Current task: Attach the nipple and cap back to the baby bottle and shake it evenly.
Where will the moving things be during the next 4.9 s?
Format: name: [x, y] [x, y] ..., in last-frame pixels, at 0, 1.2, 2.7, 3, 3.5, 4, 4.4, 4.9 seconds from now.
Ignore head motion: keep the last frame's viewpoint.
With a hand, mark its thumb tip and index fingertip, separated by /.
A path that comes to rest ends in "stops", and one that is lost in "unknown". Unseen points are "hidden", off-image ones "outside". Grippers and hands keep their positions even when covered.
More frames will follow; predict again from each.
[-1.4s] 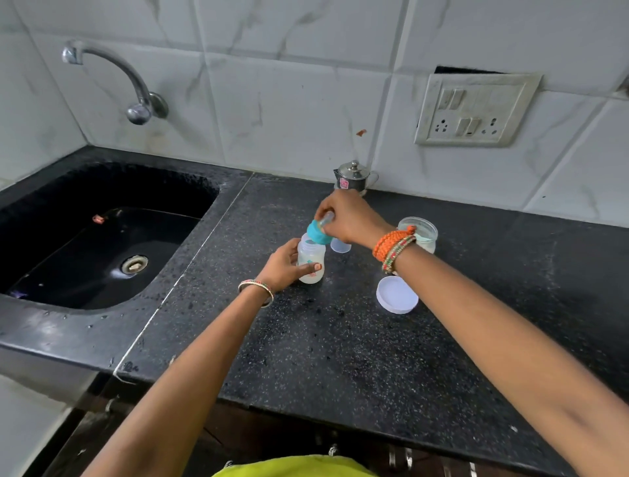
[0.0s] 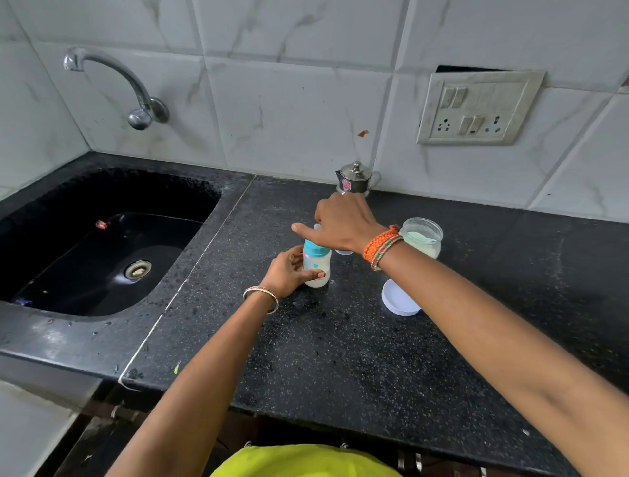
printed baby bottle: [316, 268] [311, 228] [354, 185] [352, 200] [319, 211] [287, 200] [305, 192] [319, 198]
nipple with turquoise ring: [316, 246] [312, 192] [359, 140] [358, 162] [323, 179] [292, 167] [316, 154] [337, 163]
clear bottle cap: [344, 252] [344, 252] [344, 252] [344, 252] [344, 252] [336, 200] [349, 118] [346, 137]
left hand: [323, 276]/[315, 252] [320, 220]/[321, 215] [345, 175]/[363, 181] [356, 196]/[359, 194] [324, 207]/[317, 201] [279, 192]/[297, 198] [285, 187]/[320, 192] [285, 182]/[315, 194]
right hand: [292, 222]/[330, 231] [312, 196]/[311, 201] [355, 140]/[340, 145] [355, 160]/[349, 165] [344, 159]/[336, 176] [332, 198]/[341, 193] [350, 121]/[347, 107] [332, 145]/[339, 137]

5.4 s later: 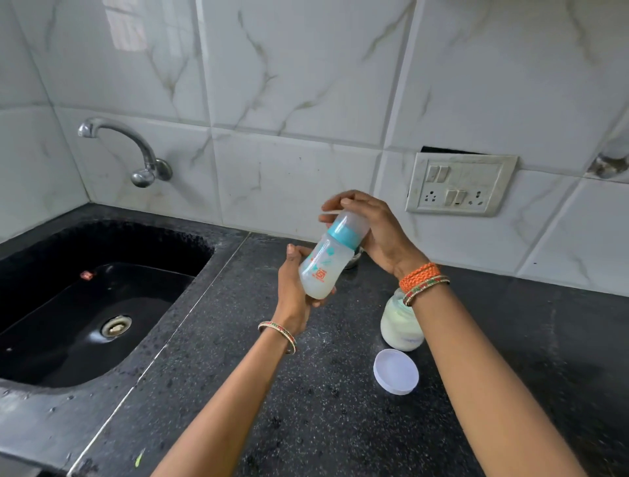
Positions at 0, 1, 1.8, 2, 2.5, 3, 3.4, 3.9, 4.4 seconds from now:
printed baby bottle: [324, 269] [329, 253] [328, 264] [321, 265] [361, 198] [323, 265] [357, 223] [336, 241] [332, 246]
nipple with turquoise ring: [344, 234] [346, 216] [341, 228] [337, 230] [406, 191] [334, 222] [391, 208] [361, 208] [337, 205]
clear bottle cap: [352, 224] [353, 201] [349, 213] [345, 216] [429, 191] [343, 208] [408, 208] [374, 198] [345, 188]
left hand: [293, 244]/[318, 264] [306, 240]/[305, 242] [308, 258]/[336, 276] [298, 262]/[333, 277] [292, 239]/[311, 242] [282, 255]/[294, 257] [288, 262]/[299, 261] [283, 263]/[294, 261] [291, 261]/[303, 265]
right hand: [339, 205]/[331, 208] [318, 231]/[362, 177] [320, 246]/[341, 203] [323, 244]/[342, 203] [370, 189]/[428, 179] [324, 240]/[343, 189] [365, 212]/[390, 194] [339, 221]/[366, 188] [322, 219]/[352, 172]

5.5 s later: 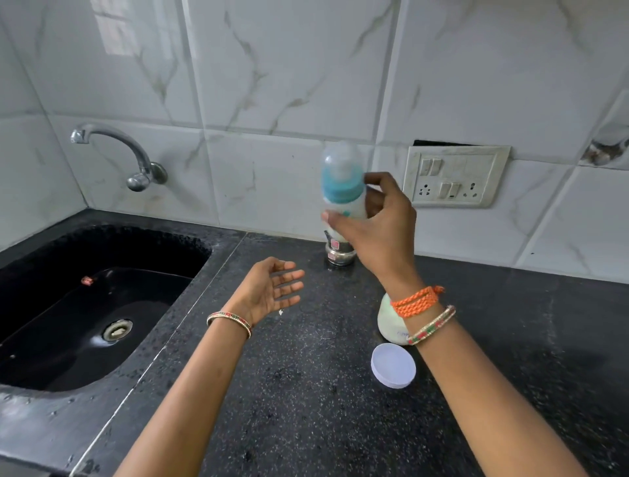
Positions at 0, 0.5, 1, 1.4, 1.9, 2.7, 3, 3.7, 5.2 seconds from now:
printed baby bottle: [345, 218] [335, 239] [343, 279] [336, 272] [360, 255] [352, 266] [338, 265] [333, 279] [336, 284]
nipple with turquoise ring: [343, 186] [359, 203] [341, 250] [348, 242] [358, 244] [375, 247] hidden hidden [351, 252]
clear bottle cap: [342, 160] [369, 188] [340, 234] [352, 235] [364, 238] [384, 242] hidden hidden [357, 240]
left hand: [283, 266]/[295, 267] [292, 270]/[302, 269] [290, 271]/[300, 271] [309, 274]/[315, 281] [310, 270]/[322, 269] [303, 280]/[312, 275] [298, 284]/[307, 277] [303, 283]/[311, 277] [314, 294]/[324, 297]
right hand: [325, 208]/[353, 184] [333, 220]/[353, 219] [330, 267]/[348, 253] [341, 249]/[335, 247] [360, 232]/[351, 237] [348, 246]/[384, 232] [335, 245]/[325, 259] [325, 261]/[317, 279] [334, 280]/[331, 262]

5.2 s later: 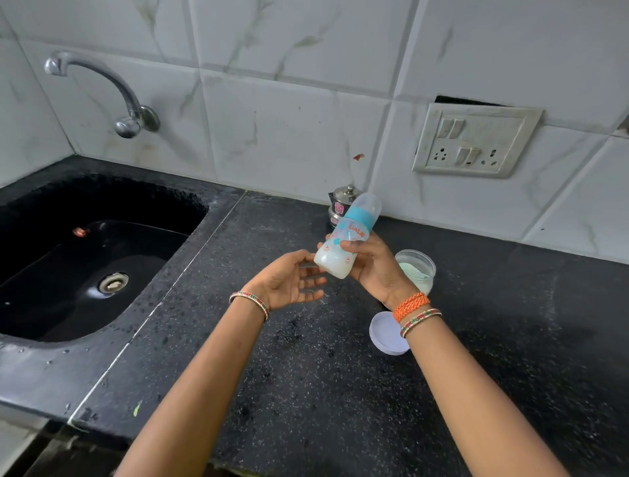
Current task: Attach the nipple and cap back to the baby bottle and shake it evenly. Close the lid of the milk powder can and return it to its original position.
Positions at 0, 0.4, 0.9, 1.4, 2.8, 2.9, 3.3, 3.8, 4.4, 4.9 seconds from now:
printed baby bottle: [341, 250] [332, 271] [328, 276] stops
nipple with turquoise ring: [360, 217] [341, 241] [332, 255] stops
clear bottle cap: [368, 205] [345, 225] [334, 242] stops
round lavender jar lid: [390, 333] [390, 333] [390, 333] [385, 330] [400, 262] [401, 261] [403, 261] [405, 261] [402, 261] [398, 260]
left hand: [317, 259]/[326, 263] [321, 263]/[331, 264] [288, 258]/[295, 246] [324, 284]/[337, 278] [408, 299]/[383, 259] [408, 300]/[383, 259] [404, 300]/[382, 260] [400, 301]/[380, 262] [401, 300]/[379, 261] [413, 297]/[390, 262]
right hand: [339, 245]/[336, 227] [325, 264]/[324, 247] [322, 273]/[335, 248] [362, 346]/[381, 304] [402, 281]/[386, 241] [403, 280]/[383, 245] [408, 280]/[384, 250] [416, 284]/[386, 253] [402, 282]/[388, 245] [377, 263]/[397, 245]

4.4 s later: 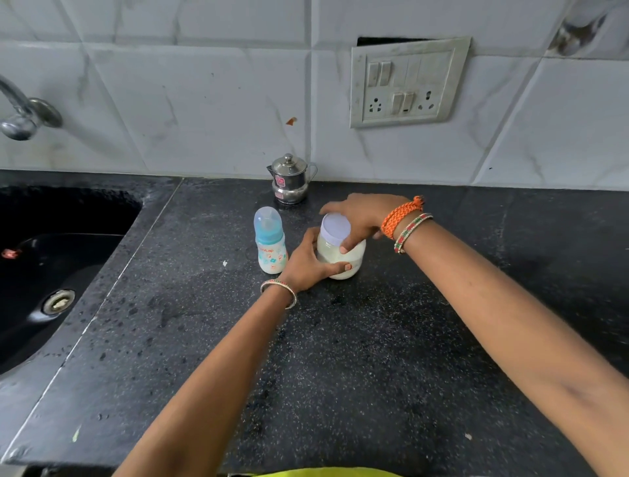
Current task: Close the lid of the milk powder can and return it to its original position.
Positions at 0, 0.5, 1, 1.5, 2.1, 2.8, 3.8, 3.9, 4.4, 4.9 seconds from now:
clear milk powder jar: [341, 255] [341, 255] [341, 255] [341, 255] [341, 255] [343, 257] [339, 258] [338, 257] [348, 204] [334, 186]
round lavender jar lid: [340, 228] [337, 228] [343, 218] [340, 229] [341, 228] [344, 231] [341, 230] [341, 231] [352, 172] [336, 161]
left hand: [348, 267]/[324, 230] [358, 262]/[335, 229] [354, 259]/[333, 224] [353, 260]/[329, 224] [354, 260]/[332, 223] [356, 264]/[332, 228] [339, 287]/[302, 246] [319, 281]/[303, 251] [321, 220]/[320, 206] [324, 208]/[327, 195]
right hand: [342, 250]/[327, 213] [315, 234]/[337, 211] [360, 237]/[322, 216] [311, 223]/[356, 230] [335, 236]/[325, 196] [346, 216]/[343, 214] [322, 239]/[354, 195] [320, 253]/[343, 213] [331, 179]/[360, 169] [318, 171]/[352, 140]

